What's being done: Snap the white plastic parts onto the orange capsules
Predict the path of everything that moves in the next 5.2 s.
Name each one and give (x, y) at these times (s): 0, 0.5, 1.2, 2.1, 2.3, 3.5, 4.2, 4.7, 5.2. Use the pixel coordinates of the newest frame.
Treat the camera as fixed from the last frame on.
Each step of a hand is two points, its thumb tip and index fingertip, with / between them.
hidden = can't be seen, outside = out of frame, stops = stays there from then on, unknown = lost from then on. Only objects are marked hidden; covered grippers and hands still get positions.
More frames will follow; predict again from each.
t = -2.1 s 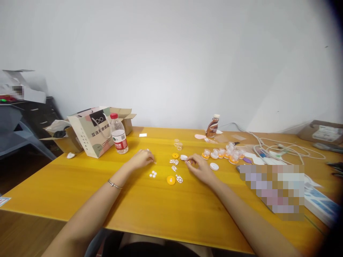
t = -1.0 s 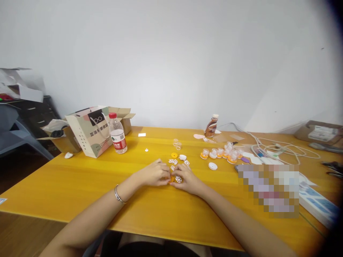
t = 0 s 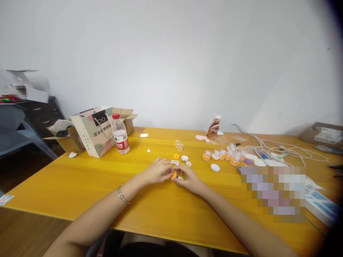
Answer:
orange round capsule base: (174, 175) (175, 169) (176, 168) (179, 167) (179, 168) (176, 171) (174, 174) (174, 173) (192, 154)
tiny white gear: hidden (153, 175) (173, 168) (178, 168) (178, 169) hidden hidden hidden hidden
tiny white gear: (154, 172) (154, 172) hidden hidden (154, 172) (174, 167) (174, 172) (174, 172) (193, 153)
left hand: (174, 175)/(173, 174) (152, 177)/(153, 172) (170, 171)/(172, 172) (170, 166)/(172, 165) (155, 170)/(157, 169) (173, 166)/(173, 164) (175, 170)/(175, 171) (177, 170)/(172, 166) (173, 160)/(175, 159)
right hand: (173, 177)/(172, 172) (176, 171)/(176, 167) (177, 171)/(175, 166) (179, 169)/(180, 164) (179, 169)/(180, 164) (177, 173)/(174, 167) (174, 175)/(178, 166) (174, 174)/(176, 168) (191, 158)/(191, 151)

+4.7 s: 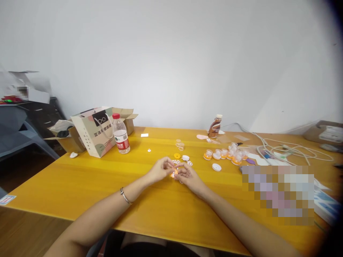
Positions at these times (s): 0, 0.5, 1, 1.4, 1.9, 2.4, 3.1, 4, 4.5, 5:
orange round capsule base: (175, 173) (193, 154) (194, 155) (184, 161) (181, 166) (180, 171) (177, 170) (179, 167) stops
white round cap: (185, 158) (185, 158) (187, 157) (174, 158) (178, 166) (177, 171) (175, 168) stops
tiny white gear: (175, 172) (194, 153) hidden hidden hidden hidden hidden hidden hidden hidden
left hand: (178, 170)/(173, 166) (174, 160)/(176, 158) (189, 158)/(186, 157) (172, 157)/(172, 156) (176, 170)/(181, 160) (174, 173)/(183, 166) (175, 170)/(178, 163) (177, 170)/(180, 161) (178, 171)/(178, 162) (178, 171)/(180, 164)
right hand: (175, 175)/(177, 168) (192, 158)/(192, 151) (194, 158)/(195, 151) (184, 165)/(186, 158) (179, 171)/(179, 163) (180, 175)/(179, 167) (180, 169)/(175, 164) (183, 165)/(179, 164) stops

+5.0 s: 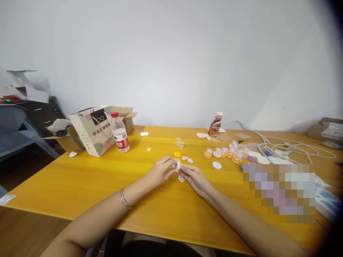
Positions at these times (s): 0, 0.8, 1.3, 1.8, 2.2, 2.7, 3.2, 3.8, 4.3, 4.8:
orange round capsule base: (180, 166) (180, 163) (180, 162) (180, 162) (177, 169) (176, 170) (174, 174) (173, 179) (175, 176) (178, 172)
white round cap: (177, 165) (174, 160) (175, 161) (166, 159) (166, 167) (168, 173) (168, 175) (168, 176) (165, 174) (165, 175)
left hand: (177, 170)/(180, 163) (175, 164)/(177, 156) (177, 165)/(177, 157) (168, 158)/(169, 157) (174, 168)/(176, 165) (173, 170)/(173, 169) (173, 174)/(171, 172) (172, 176)/(170, 176) (172, 176)/(174, 176) (171, 175)/(175, 173)
right hand: (182, 166)/(178, 164) (185, 161)/(181, 161) (184, 163)/(181, 161) (184, 161)/(181, 160) (180, 165)/(177, 166) (180, 166)/(175, 169) (178, 169)/(174, 174) (176, 172)/(173, 178) (178, 171)/(174, 175) (180, 167)/(177, 171)

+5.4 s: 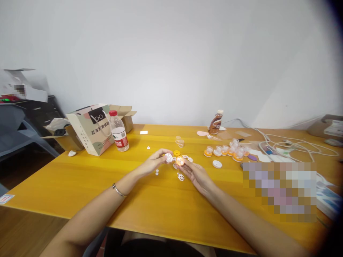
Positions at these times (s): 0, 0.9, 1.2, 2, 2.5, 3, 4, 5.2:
white round cap: (168, 158) (176, 163) (176, 163) (175, 182) (176, 190) stops
white lattice wheel piece: (190, 159) (190, 159) (190, 159) (190, 159) (189, 160) (185, 162) (180, 164) (181, 166)
left hand: (168, 157)/(172, 154) (178, 166)/(175, 161) (178, 166)/(176, 162) (179, 191)/(184, 181) (175, 171)/(181, 167) (174, 165)/(176, 163) (178, 168)/(182, 164) (175, 165)/(176, 160)
right hand: (184, 160)/(180, 160) (181, 165)/(178, 163) (181, 165)/(177, 162) (194, 154)/(191, 157) (189, 162)/(187, 160) (186, 161)/(185, 157) (180, 165)/(180, 162) (180, 167)/(180, 163)

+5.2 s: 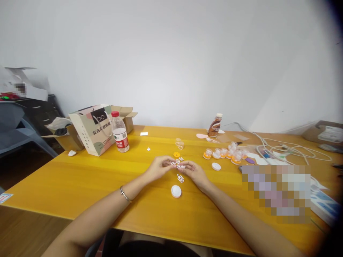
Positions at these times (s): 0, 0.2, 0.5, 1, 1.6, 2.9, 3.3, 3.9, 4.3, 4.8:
white round cap: (176, 191) (176, 191) (176, 191) (176, 191) (176, 191) (178, 173) (180, 167) (179, 168) stops
white lattice wheel piece: (181, 167) (180, 168) (180, 167) (178, 166) (176, 186) (179, 171) (180, 165) (179, 166) stops
white lattice wheel piece: (174, 164) (177, 166) (177, 167) (177, 167) (175, 185) (178, 171) (179, 164) (178, 165) stops
clear plastic dome: (180, 145) (180, 145) (180, 145) (180, 145) (180, 145) (182, 145) (177, 149) (169, 159) (172, 166) (174, 164)
left hand: (176, 166)/(176, 161) (179, 169)/(180, 163) (178, 169)/(180, 165) (178, 167)/(180, 164) (177, 190)/(181, 187) (181, 149)/(186, 148) (177, 147)/(178, 145) (173, 161)/(173, 157) (176, 167)/(175, 164) (174, 165)/(175, 159)
right hand: (180, 168)/(181, 165) (179, 170)/(179, 163) (180, 169)/(179, 162) (182, 166)/(183, 162) (178, 200)/(174, 187) (180, 180)/(177, 171) (181, 172)/(178, 165) (177, 173)/(174, 167) stops

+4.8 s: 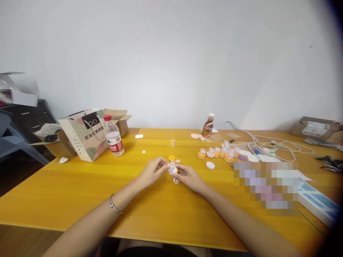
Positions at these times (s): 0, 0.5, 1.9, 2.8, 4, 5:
orange round capsule base: (175, 172) (175, 176) (176, 182) (194, 158) (197, 157) (196, 157)
orange round capsule base: (171, 158) (171, 158) (171, 158) (171, 158) (172, 158) (167, 177)
white round cap: (173, 171) (173, 174) (174, 179) (194, 156) (197, 156) (197, 155)
clear plastic dome: (168, 166) (169, 171) (170, 174) (194, 153) (199, 152) (198, 152)
small white gear disc: (144, 151) (144, 151) (144, 151) (143, 152) (167, 177) hidden
left hand: (168, 167)/(170, 160) (168, 173)/(172, 169) (170, 175)/(173, 174) (141, 152)/(145, 148) (172, 160)/(175, 157) (153, 163)/(153, 165)
right hand: (172, 175)/(168, 167) (174, 178)/(168, 175) (178, 177)/(172, 180) (190, 158)/(194, 154) (193, 154)/(196, 148) (171, 177)/(170, 171)

